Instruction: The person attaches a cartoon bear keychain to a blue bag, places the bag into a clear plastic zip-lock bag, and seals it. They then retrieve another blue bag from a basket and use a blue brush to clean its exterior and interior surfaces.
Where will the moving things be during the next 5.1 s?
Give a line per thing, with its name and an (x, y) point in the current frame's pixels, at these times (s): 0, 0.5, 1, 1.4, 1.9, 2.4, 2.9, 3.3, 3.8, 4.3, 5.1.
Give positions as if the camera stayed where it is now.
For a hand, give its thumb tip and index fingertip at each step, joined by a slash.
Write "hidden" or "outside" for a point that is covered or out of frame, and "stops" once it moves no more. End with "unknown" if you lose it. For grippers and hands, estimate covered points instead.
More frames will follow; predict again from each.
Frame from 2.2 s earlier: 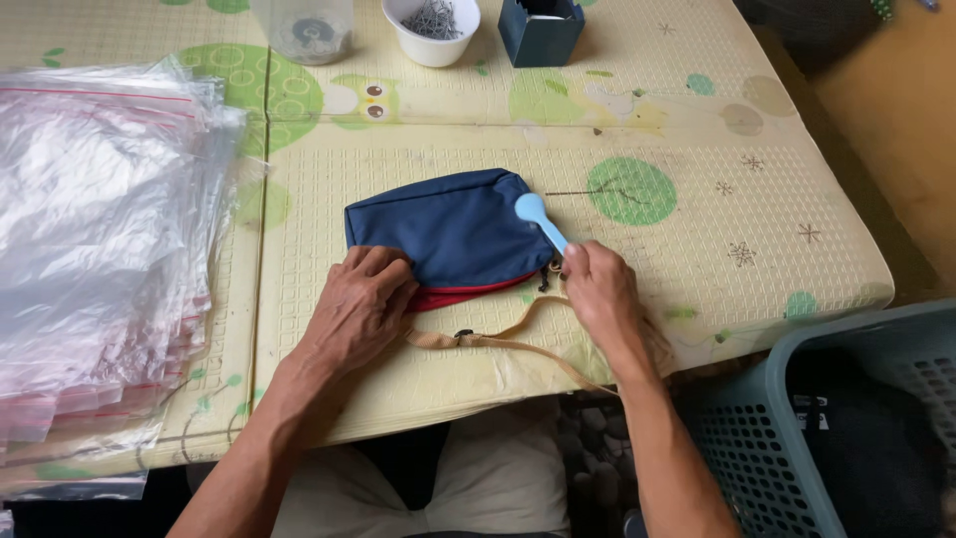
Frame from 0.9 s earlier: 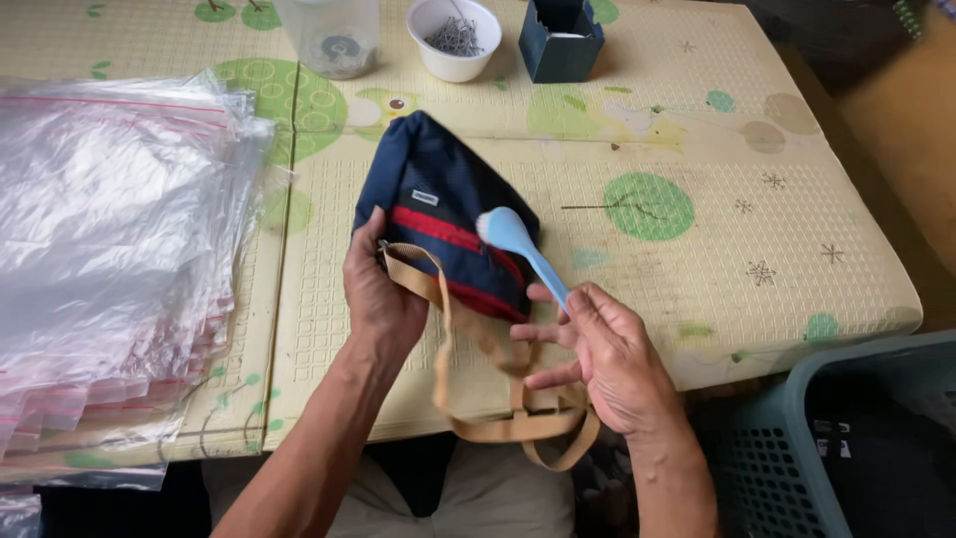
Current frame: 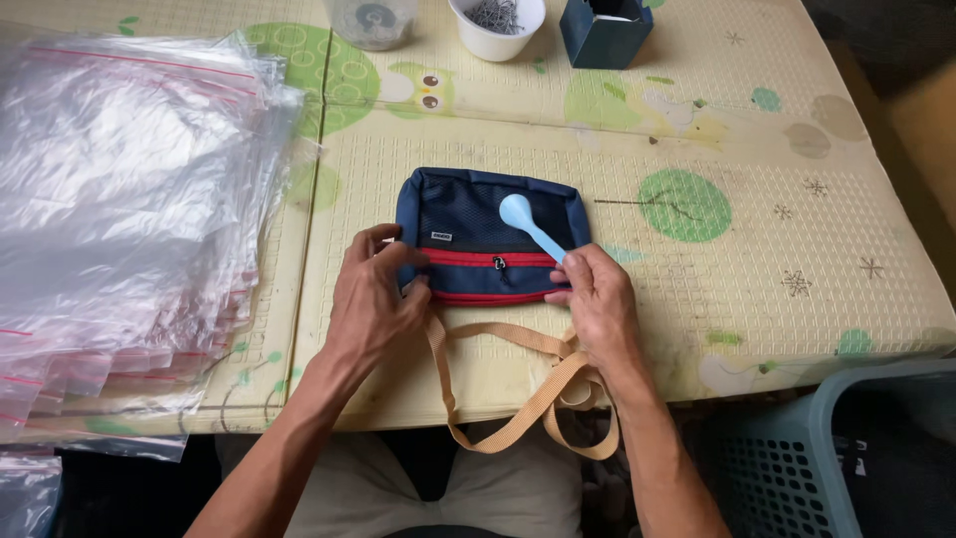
light blue brush: (542, 238) (575, 264) (643, 282) (467, 298) (477, 178) (483, 208) (649, 197) (548, 226) (604, 224) (585, 243) (596, 265)
left hand: (418, 285)/(424, 263) (415, 288)/(406, 256) (416, 288)/(406, 255) (418, 288)/(378, 250) (414, 281)/(373, 247) (414, 279)/(400, 256) (421, 282)/(401, 264) (424, 282)/(398, 267) (427, 283)/(399, 268) (429, 285)/(398, 266) (511, 284)/(509, 239)
right hand: (576, 257)/(558, 263) (622, 273)/(614, 298) (673, 308)/(669, 330) (505, 302)/(508, 333) (509, 179)/(507, 194) (511, 210)/(511, 225) (665, 201)/(667, 223) (571, 252)/(570, 255) (623, 241)/(625, 256) (620, 258)/(611, 280) (634, 277)/(630, 296)

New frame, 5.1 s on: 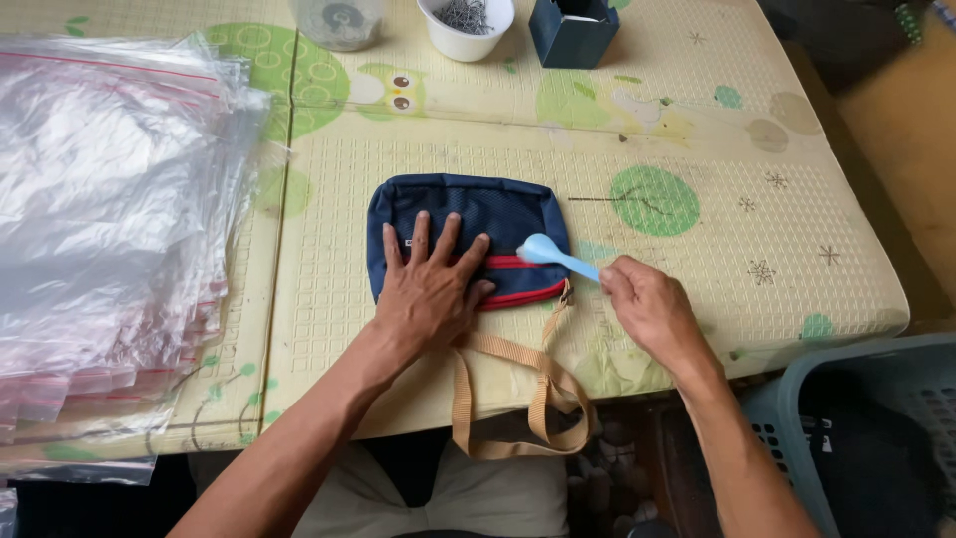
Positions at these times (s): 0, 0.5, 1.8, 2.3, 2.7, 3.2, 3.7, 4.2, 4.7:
light blue brush: (571, 263) (564, 208) (468, 179) (433, 171) (442, 179) (443, 179) (443, 178) (419, 204) (531, 184)
left hand: (487, 286)/(483, 240) (487, 292)/(465, 223) (474, 264)/(401, 194) (472, 264)/(416, 216) (478, 259)/(406, 199) (479, 258)/(405, 198) (475, 254)/(414, 216) stops
right hand: (607, 273)/(604, 292) (596, 213)/(595, 230) (494, 191)/(481, 201) (464, 172)/(454, 188) (469, 183)/(458, 200) (471, 181)/(462, 199) (469, 167)/(469, 185) (451, 198)/(452, 212) (553, 187)/(555, 202)

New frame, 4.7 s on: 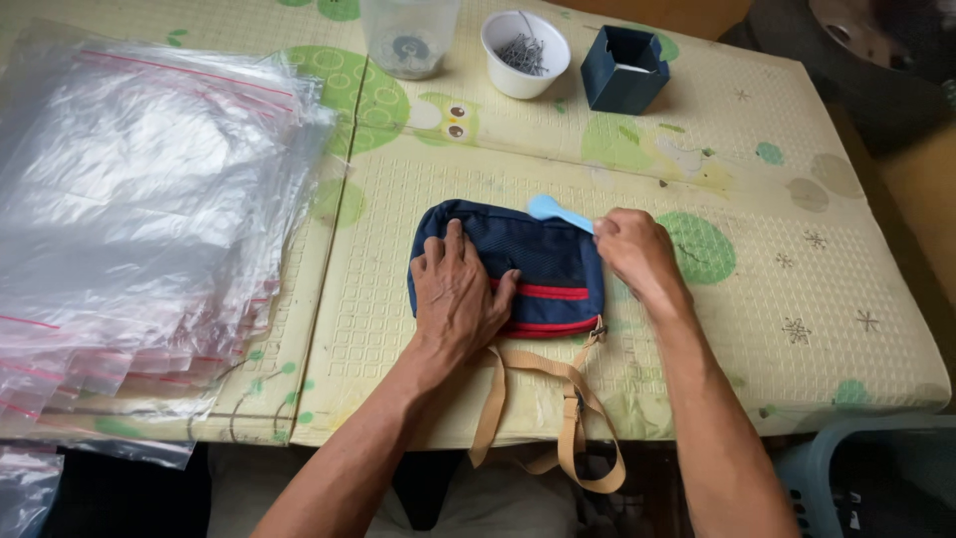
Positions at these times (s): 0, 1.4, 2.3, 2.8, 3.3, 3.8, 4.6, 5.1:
light blue brush: (575, 220) (648, 262) (628, 257) (663, 362) (540, 354) (654, 353) (491, 355) (595, 353)
left hand: (516, 280)/(463, 234) (566, 235)/(559, 221) (558, 227)/(556, 225) (558, 222)/(550, 223) (552, 235)/(538, 223) (558, 240)/(545, 193) (462, 300)/(466, 299) (459, 300)/(456, 303)
right hand: (597, 225)/(596, 239) (674, 280)/(660, 295) (643, 276)/(635, 293) (688, 395)/(672, 421) (559, 378)/(554, 397) (667, 392)/(652, 405) (501, 383)/(489, 407) (596, 382)/(596, 394)

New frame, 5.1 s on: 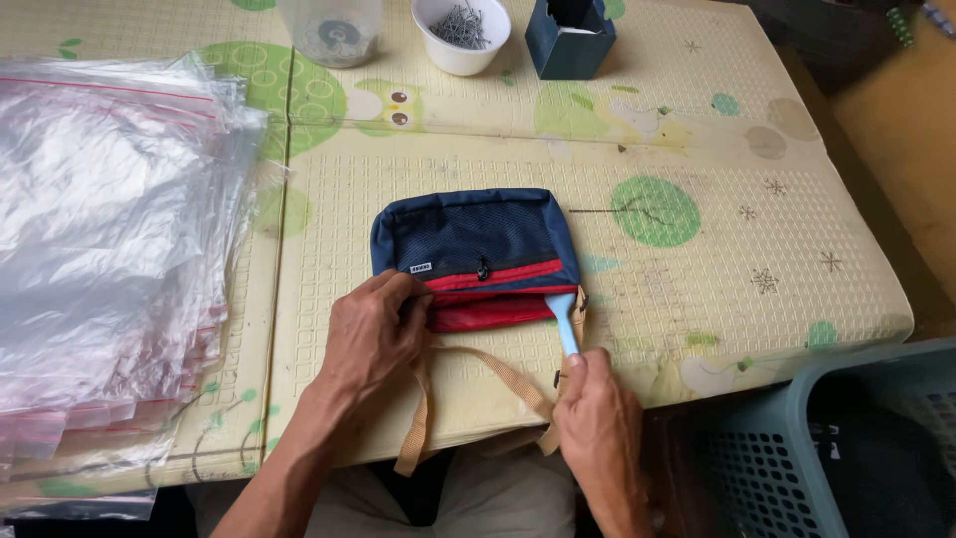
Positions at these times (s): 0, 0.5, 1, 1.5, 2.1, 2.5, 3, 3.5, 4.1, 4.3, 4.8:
navy bag with red zippers and tan strap: (476, 257) (473, 259) (471, 259) (474, 264) (479, 264) (481, 267) (461, 251) (455, 238) (465, 235) (467, 238) (464, 248)
light blue brush: (568, 335) (545, 339) (508, 353) (596, 395) (647, 268) stops
left hand: (422, 298)/(419, 302) (418, 304)/(422, 300) (422, 302)/(420, 304) (425, 308)/(426, 306) (421, 328)/(429, 308) (395, 348)/(420, 349) (352, 316)/(374, 303) (343, 301)/(363, 269) (360, 287)/(345, 261) (340, 286)/(339, 268) (340, 293)/(346, 278)
right hand: (574, 361)/(576, 373) (558, 366)/(556, 376) (540, 385)/(531, 416) (632, 423)/(633, 451) (566, 341)/(591, 329) (649, 317)/(658, 300) (676, 326)/(686, 297) (680, 307)/(682, 289) (650, 308)/(660, 292) (651, 304)/(663, 292) (657, 299)/(668, 290)

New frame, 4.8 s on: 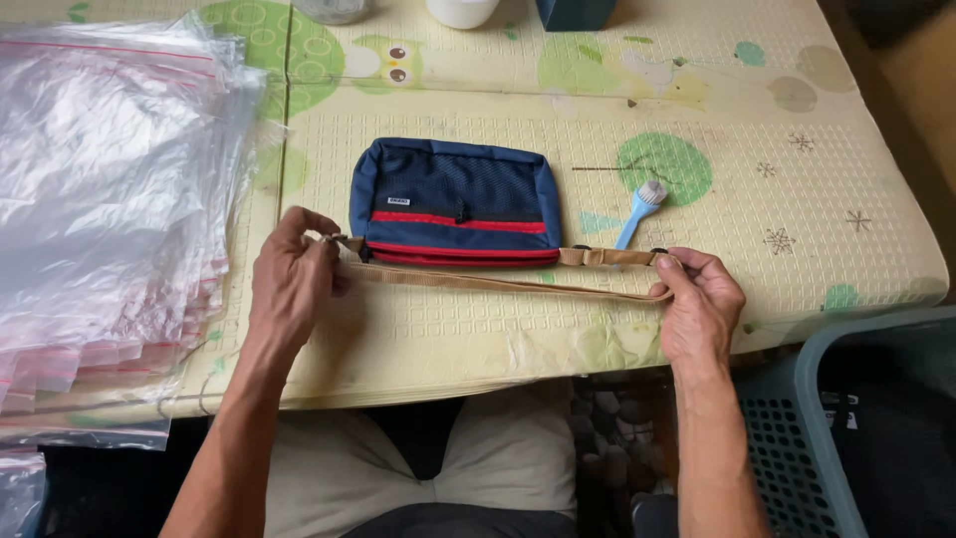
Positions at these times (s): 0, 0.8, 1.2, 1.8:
left hand: (329, 246)/(338, 232) (505, 268)/(497, 260) (508, 255)/(495, 244) (405, 233)/(419, 236)
right hand: (659, 258)/(671, 249) (567, 290)/(575, 275) (555, 292)/(562, 278) (383, 309)/(403, 300)

